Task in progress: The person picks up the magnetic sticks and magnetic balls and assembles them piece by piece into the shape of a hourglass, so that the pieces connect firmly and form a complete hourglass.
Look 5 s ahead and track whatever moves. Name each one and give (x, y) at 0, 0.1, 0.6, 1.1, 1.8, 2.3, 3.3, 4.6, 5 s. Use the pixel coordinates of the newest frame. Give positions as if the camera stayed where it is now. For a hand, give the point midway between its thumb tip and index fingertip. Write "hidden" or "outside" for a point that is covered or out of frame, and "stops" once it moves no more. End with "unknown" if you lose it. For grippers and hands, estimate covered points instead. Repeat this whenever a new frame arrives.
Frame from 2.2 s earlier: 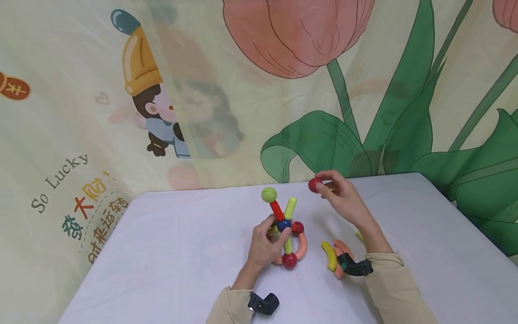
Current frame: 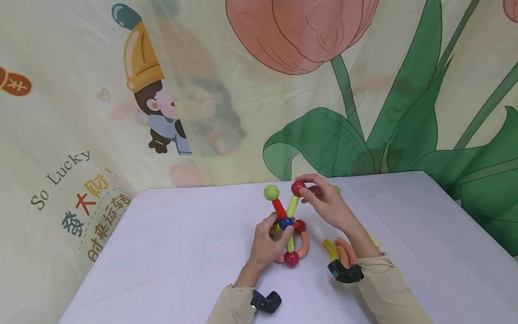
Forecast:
red magnetic ball: (298, 188) (296, 188) (289, 187) stops
yellow curved magnetic stick: (333, 251) (333, 251) (333, 251) (333, 251) (333, 251) (333, 251) (332, 254) (328, 241) (323, 225)
right hand: (296, 187) (295, 186) (287, 189) (287, 189) (298, 196) (307, 218) (327, 248) (321, 238) (318, 223)

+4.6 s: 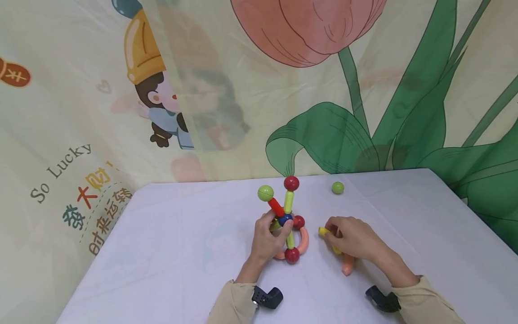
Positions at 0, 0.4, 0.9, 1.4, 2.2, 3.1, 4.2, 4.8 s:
yellow curved magnetic stick: (332, 239) (327, 223) (323, 205) (318, 188) (301, 164) (274, 164) (272, 172) (273, 172)
right hand: (324, 235) (322, 220) (320, 200) (315, 183) (299, 158) (271, 157) (268, 169) (267, 171)

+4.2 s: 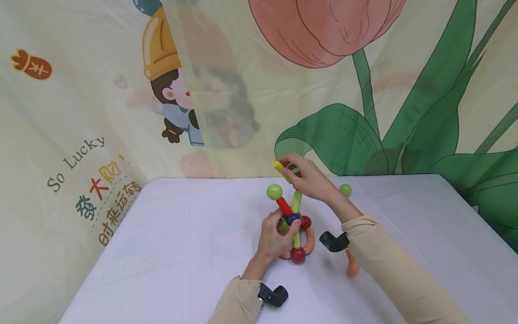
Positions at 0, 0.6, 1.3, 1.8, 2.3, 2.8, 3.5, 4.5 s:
yellow curved magnetic stick: (282, 171) (283, 171) (285, 178) stops
right hand: (277, 168) (276, 170) (278, 180) (279, 182) (285, 174) (305, 174) (331, 188) (367, 232)

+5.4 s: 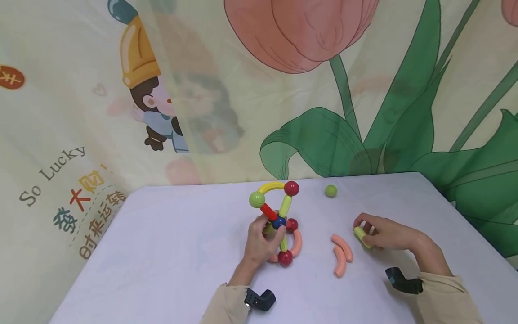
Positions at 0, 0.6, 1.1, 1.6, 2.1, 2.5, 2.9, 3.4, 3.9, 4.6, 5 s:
red magnetic ball: (291, 188) (291, 188) (288, 185) (287, 184) (283, 181) stops
light green straight magnetic stick: (363, 237) (356, 230) (349, 225) (339, 219) (327, 213) (318, 209) (307, 206) (296, 206) (290, 206) stops
right hand: (358, 237) (350, 228) (346, 221) (338, 217) (328, 212) (319, 208) (308, 204) (297, 206) (290, 206) (287, 207) (295, 202)

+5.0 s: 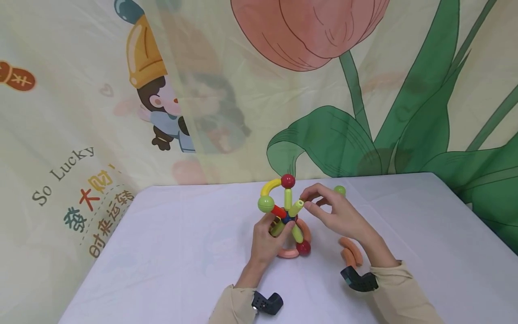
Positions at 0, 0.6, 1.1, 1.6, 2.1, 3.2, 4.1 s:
green magnetic ball: (340, 191) (340, 191) (340, 191) (340, 191) (339, 195) (334, 195) (325, 195)
right hand: (302, 203) (317, 196) (325, 192) (329, 189) (334, 198) (328, 195) (320, 195)

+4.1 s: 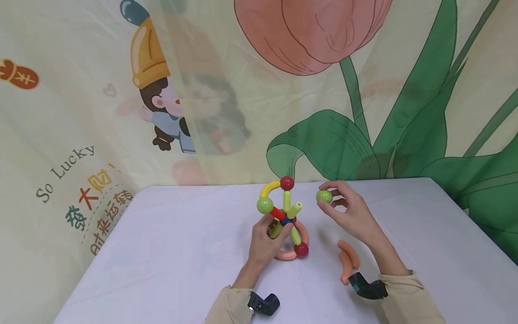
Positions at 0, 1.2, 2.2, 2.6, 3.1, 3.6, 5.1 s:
green magnetic ball: (324, 197) (309, 195) (304, 199) stops
right hand: (319, 197) (308, 200) (313, 199) (316, 205) (319, 209) (325, 219) (348, 251)

